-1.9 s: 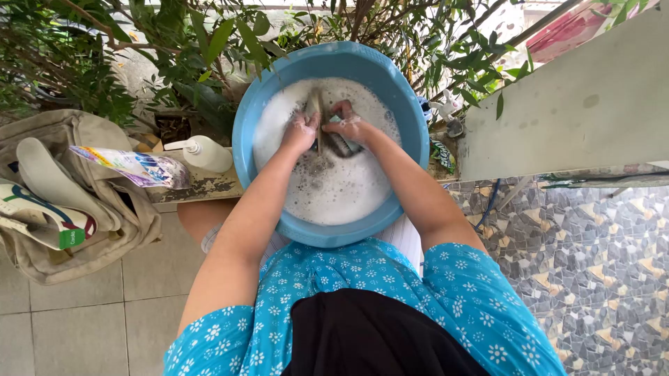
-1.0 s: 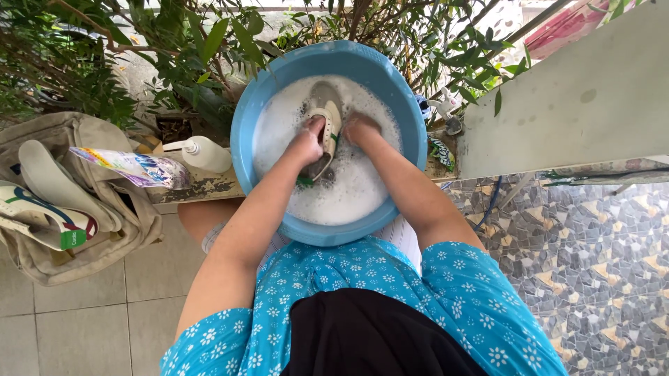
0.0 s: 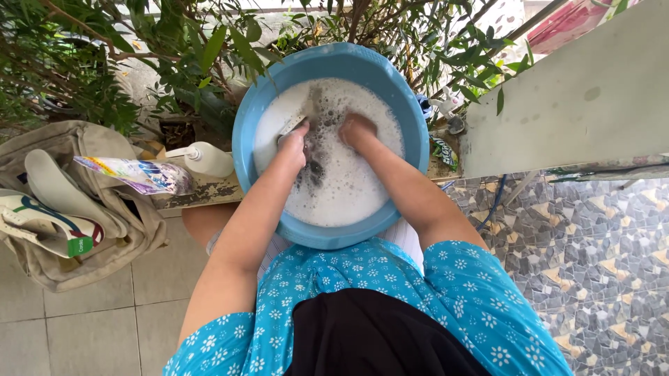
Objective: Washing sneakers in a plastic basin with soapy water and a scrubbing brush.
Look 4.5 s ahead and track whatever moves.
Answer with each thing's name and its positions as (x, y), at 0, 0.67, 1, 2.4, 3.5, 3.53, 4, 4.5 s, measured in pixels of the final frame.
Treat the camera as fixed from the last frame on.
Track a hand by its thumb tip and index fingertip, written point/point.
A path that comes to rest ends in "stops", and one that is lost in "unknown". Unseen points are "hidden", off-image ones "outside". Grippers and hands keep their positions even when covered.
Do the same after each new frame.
white and beige sneaker with green trim: (296, 127) (314, 121) (316, 123) (316, 103) (326, 103) (326, 102) (323, 94) (322, 98)
blue-green scrubbing sponge: hidden hidden hidden (321, 201) (304, 133) (306, 126) (314, 117) (325, 110)
left hand: (308, 122)/(305, 124) (307, 110)/(317, 110) (310, 110)/(323, 108) (276, 98)/(300, 97) (282, 103)/(315, 106) (283, 103)/(314, 105) (286, 102)/(315, 100) (289, 103)/(316, 102)
right hand: (344, 127)/(349, 126) (337, 117)/(348, 93) (338, 113)/(354, 89) (323, 205)/(303, 193) (301, 140)/(313, 113) (305, 133)/(318, 107) (306, 129)/(321, 105) (314, 122)/(329, 98)

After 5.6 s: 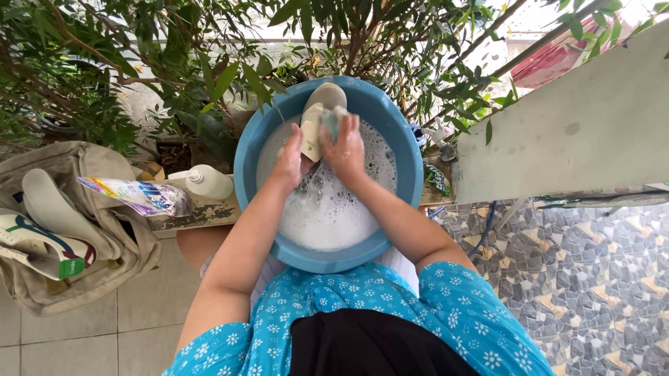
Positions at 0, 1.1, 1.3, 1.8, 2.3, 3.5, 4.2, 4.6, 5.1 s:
white and beige sneaker with green trim: (318, 121) (320, 119) (323, 115) (324, 117) (324, 118) (315, 129) (323, 122) (326, 119) (317, 135)
blue-green scrubbing sponge: (331, 123) (325, 133) (320, 133) (318, 135) (311, 140) (333, 124) (317, 139) (320, 136) (331, 125)
right hand: (323, 128)/(338, 112) (316, 139)/(330, 119) (310, 140)/(323, 121) (307, 143)/(319, 121) (306, 149)/(316, 126) (323, 128)/(336, 113) (313, 146)/(324, 128) (315, 144)/(327, 123) (323, 129)/(337, 111)

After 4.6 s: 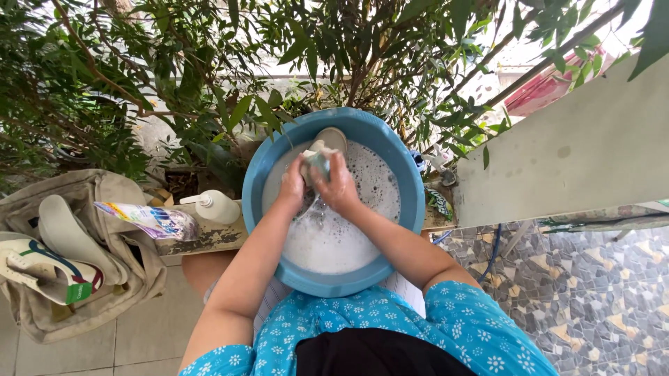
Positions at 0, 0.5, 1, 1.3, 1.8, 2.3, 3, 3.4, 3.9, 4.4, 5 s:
white and beige sneaker with green trim: (324, 147) (316, 162) (317, 154) (320, 152) (314, 159) (316, 154) (311, 170) stops
blue-green scrubbing sponge: (318, 163) (328, 153) (318, 161) (320, 159) (316, 162) (312, 166) (332, 152) (319, 155) (319, 157) (323, 158) (348, 148)
right hand: (313, 171)/(324, 151) (321, 157)/(333, 140) (311, 169)/(319, 145) (312, 168)/(320, 143) (309, 169)/(316, 147) (305, 175)/(312, 153) (322, 156)/(333, 139) (309, 164)/(319, 143) (310, 165)/(321, 146) (314, 164)/(324, 143) (352, 136)/(355, 135)

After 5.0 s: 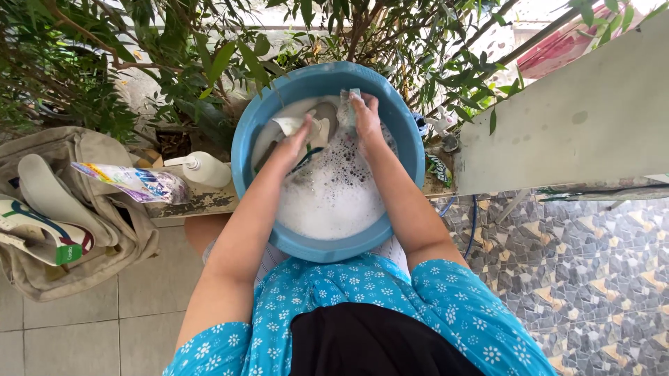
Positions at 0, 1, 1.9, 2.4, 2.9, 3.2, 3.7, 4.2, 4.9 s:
white and beige sneaker with green trim: (306, 134) (303, 136) (310, 124) (311, 116) (310, 125) (309, 111) (314, 122) (310, 113) (311, 120)
blue-green scrubbing sponge: (348, 109) (317, 211) (359, 102) (330, 109) (366, 88) (321, 118) (366, 90) (329, 112) (344, 107)
left hand: (308, 119)/(309, 124) (273, 111)/(289, 104) (298, 103)/(319, 99) (301, 107)/(317, 104) (320, 114)/(331, 124) (296, 105)/(324, 104) (312, 108)/(331, 112) (294, 103)/(317, 101) (302, 105)/(324, 104)
right hand: (353, 95)/(357, 94) (309, 220)/(295, 201) (363, 92)/(375, 78) (317, 123)/(334, 97) (357, 91)/(376, 73) (314, 124)/(330, 101) (359, 91)/(377, 75) (314, 125)/(327, 101) (336, 111)/(353, 94)

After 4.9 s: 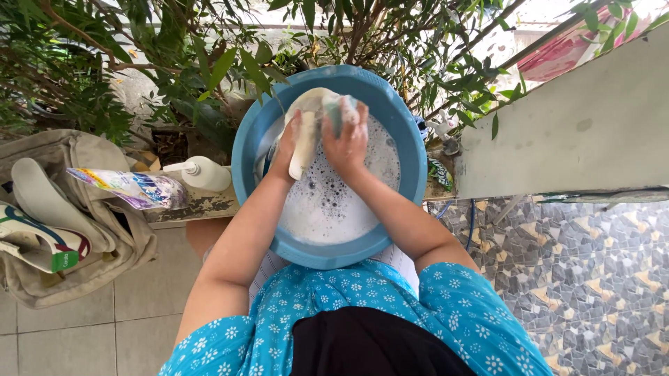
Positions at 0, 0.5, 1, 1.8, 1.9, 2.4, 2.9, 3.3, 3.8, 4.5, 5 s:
white and beige sneaker with green trim: (304, 125) (298, 128) (286, 132) (296, 139) (291, 139) (295, 143) (294, 146) (297, 147) (290, 145) (297, 159) (320, 159)
blue-green scrubbing sponge: (337, 113) (336, 112) (329, 116) (331, 127) (335, 124) (338, 128) (339, 123) (341, 126) (328, 123) (323, 124) (357, 106)
left hand: (294, 111)/(318, 109) (285, 109)/(307, 103) (286, 104)/(314, 98) (205, 99)/(237, 96) (208, 113)/(238, 110) (275, 105)/(300, 99) (277, 113)/(298, 109) (288, 114)/(310, 111) (296, 115)/(320, 117) (304, 137)/(326, 145) (321, 133)/(340, 144)
right hand: (329, 117)/(346, 100) (321, 120)/(338, 104) (327, 116)/(334, 104) (327, 125)/(333, 120) (330, 125)/(338, 118) (334, 139)/(349, 118) (341, 127)/(345, 114) (345, 123)/(346, 115) (329, 121)/(332, 117) (316, 124)/(329, 112) (347, 120)/(367, 89)

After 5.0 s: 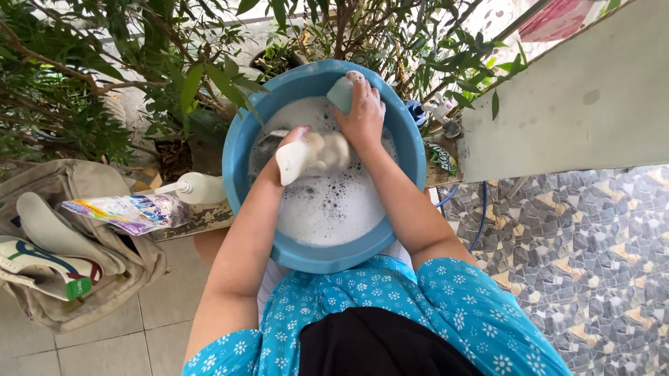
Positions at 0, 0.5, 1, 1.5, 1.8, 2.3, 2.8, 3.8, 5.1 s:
white and beige sneaker with green trim: (311, 154) (312, 154) (290, 128) (292, 141) (289, 160) (280, 174) (302, 158) (291, 127) (295, 126)
blue-green scrubbing sponge: (342, 94) (335, 111) (321, 102) (331, 108) (321, 119) (296, 143) (301, 142) (316, 112) (335, 111)
left hand: (310, 127)/(330, 135) (302, 128)/(321, 129) (263, 114)/(281, 104) (272, 110)/(295, 112) (275, 111)/(301, 112) (254, 113)/(283, 126) (285, 115)/(291, 127) (308, 139)/(287, 116) (308, 128)/(279, 118)
right hand: (333, 109)/(350, 75) (329, 126)/(342, 95) (321, 106)/(309, 102) (340, 107)/(323, 86) (324, 131)/(304, 101) (289, 157)/(279, 135) (299, 160)/(292, 131) (308, 119)/(320, 92) (328, 115)/(344, 96)

